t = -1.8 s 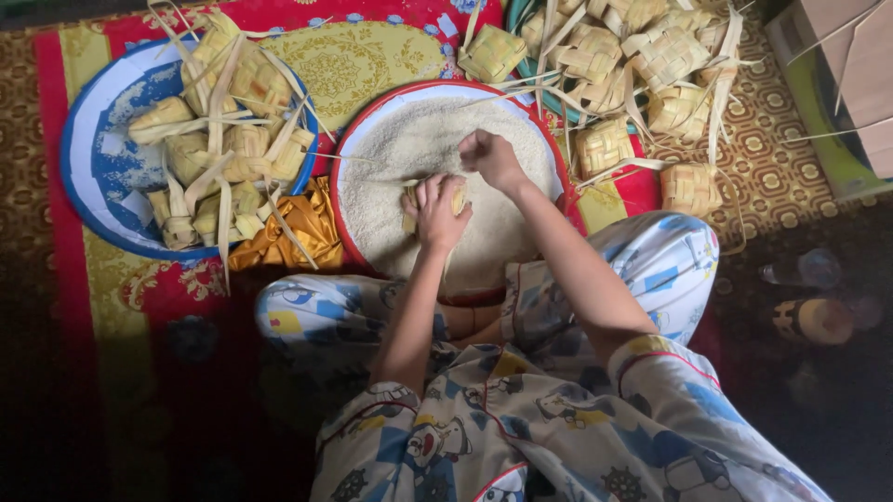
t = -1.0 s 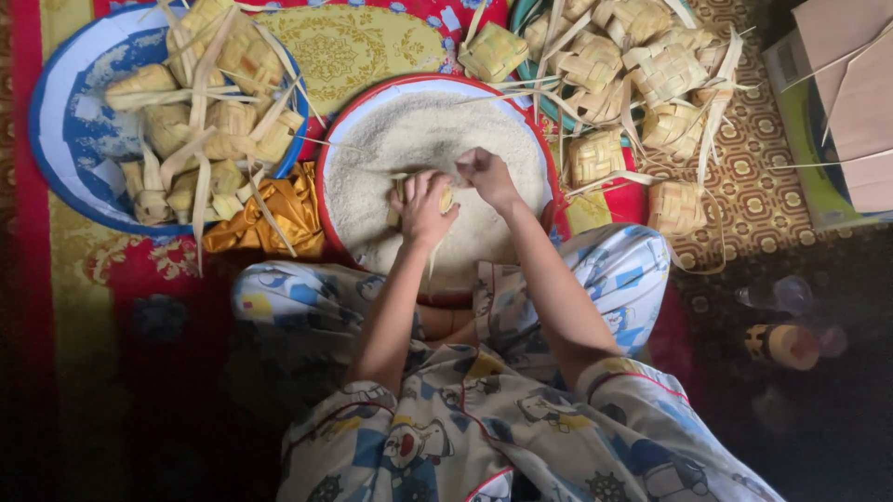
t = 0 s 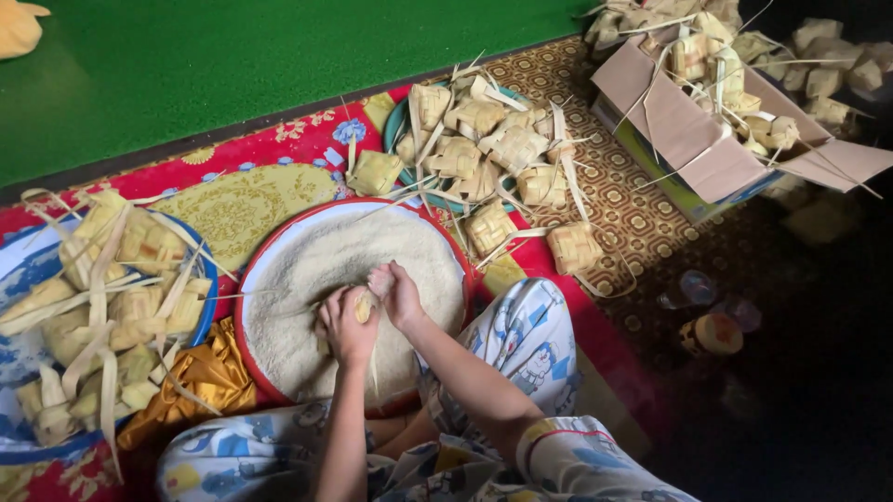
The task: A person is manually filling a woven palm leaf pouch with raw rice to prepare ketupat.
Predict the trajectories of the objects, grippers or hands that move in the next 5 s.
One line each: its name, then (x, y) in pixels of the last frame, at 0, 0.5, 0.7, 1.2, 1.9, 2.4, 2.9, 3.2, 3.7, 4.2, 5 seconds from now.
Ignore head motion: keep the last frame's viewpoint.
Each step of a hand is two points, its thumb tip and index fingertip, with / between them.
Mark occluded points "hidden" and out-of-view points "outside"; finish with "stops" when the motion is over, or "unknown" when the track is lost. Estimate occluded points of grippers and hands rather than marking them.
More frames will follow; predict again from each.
right hand: (390, 260)/(379, 266) (410, 273)/(406, 269) (416, 271)/(406, 274) (374, 248)/(364, 266) (401, 255)/(396, 267) (386, 264)/(383, 266) (384, 251)/(382, 266) (368, 251)/(360, 266) (401, 274)/(398, 282) (372, 256)/(362, 264) outside

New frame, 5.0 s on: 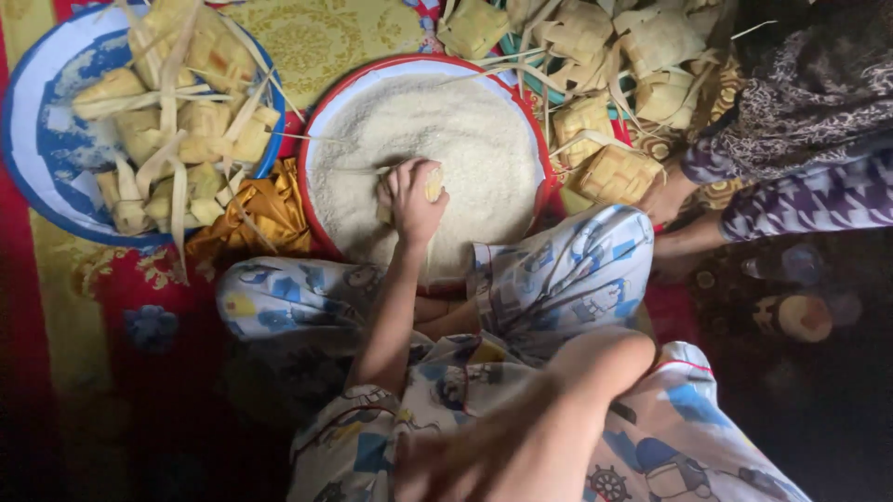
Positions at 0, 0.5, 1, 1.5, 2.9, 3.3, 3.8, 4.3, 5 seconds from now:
right hand: (491, 487)/(401, 475) (495, 438)/(447, 433) (439, 193)/(424, 175) (481, 148)/(465, 149) (474, 116)/(453, 133) (484, 151)/(475, 163) (473, 112)/(461, 133) (489, 152)/(475, 163) (472, 146)/(471, 148)

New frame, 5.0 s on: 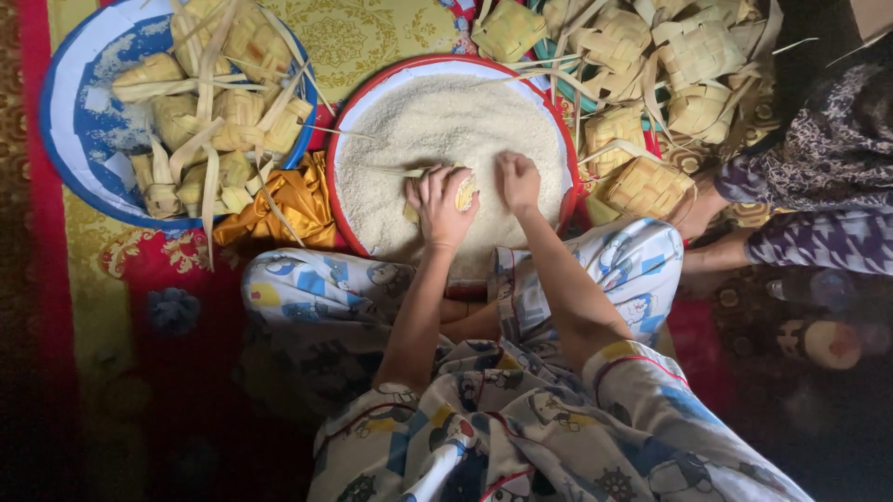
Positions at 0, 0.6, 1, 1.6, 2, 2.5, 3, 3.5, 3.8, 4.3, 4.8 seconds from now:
right hand: (503, 153)/(501, 154) (488, 115)/(477, 140) (496, 170)/(502, 168) (485, 112)/(468, 139) (501, 163)/(498, 168) (491, 114)/(472, 144) (512, 163)/(507, 165) (484, 125)/(473, 147) (496, 172)/(503, 169) (499, 118)/(485, 148) (500, 170)/(505, 180)

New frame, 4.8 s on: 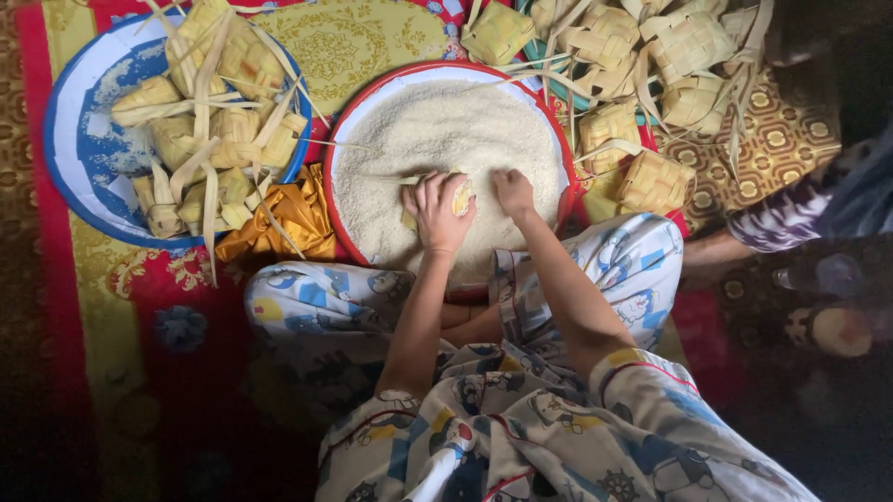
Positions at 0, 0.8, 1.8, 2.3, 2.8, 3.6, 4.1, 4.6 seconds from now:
right hand: (492, 171)/(499, 180) (483, 172)/(496, 174) (480, 155)/(488, 145) (488, 120)/(484, 137) (480, 169)/(486, 173) (481, 181)/(488, 181) (476, 120)/(471, 140) (481, 165)/(488, 171)

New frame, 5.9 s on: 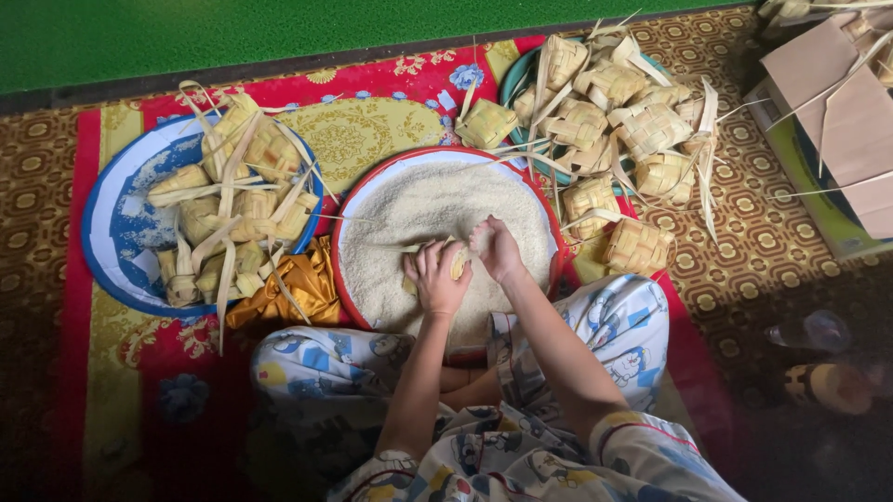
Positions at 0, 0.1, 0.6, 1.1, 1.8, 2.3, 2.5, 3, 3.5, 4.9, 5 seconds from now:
left hand: (467, 263)/(460, 245) (467, 264)/(460, 245) (467, 262)/(460, 243) (465, 263)/(456, 242) (466, 261)/(458, 239) (468, 261)/(458, 240) (467, 264)/(459, 241) (467, 263)/(459, 241) (466, 264)/(457, 240) (457, 255)/(450, 235) (458, 252)/(447, 231)
right hand: (487, 215)/(479, 226) (474, 210)/(467, 223) (485, 236)/(488, 241) (462, 207)/(457, 213) (466, 203)/(457, 219) (475, 203)/(473, 218) (467, 201)/(457, 213) (480, 222)/(484, 213) (476, 221)/(472, 219) (483, 220)/(477, 218) (483, 217)/(479, 215)

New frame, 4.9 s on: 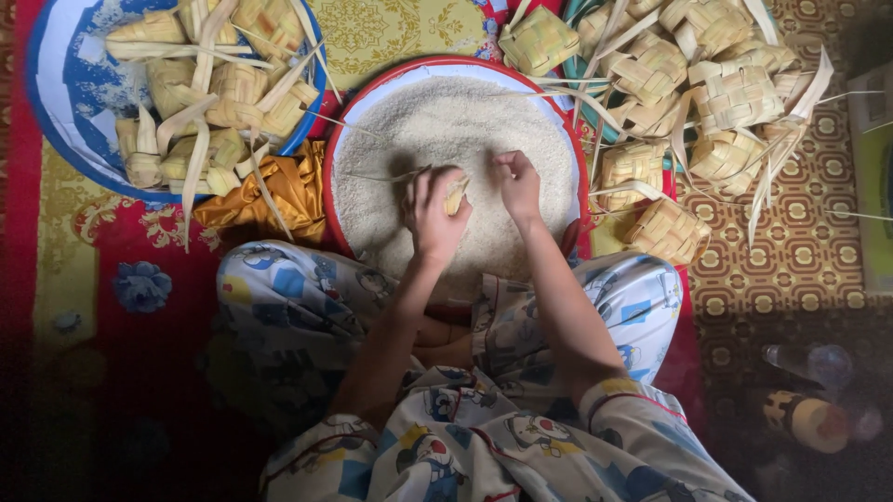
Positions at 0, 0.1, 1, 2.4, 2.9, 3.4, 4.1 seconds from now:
right hand: (502, 162)/(495, 158) (502, 159)/(499, 156) (478, 174)/(486, 184) (495, 138)/(486, 155) (496, 154)/(486, 149) (476, 150)/(475, 147) (484, 138)/(471, 153)

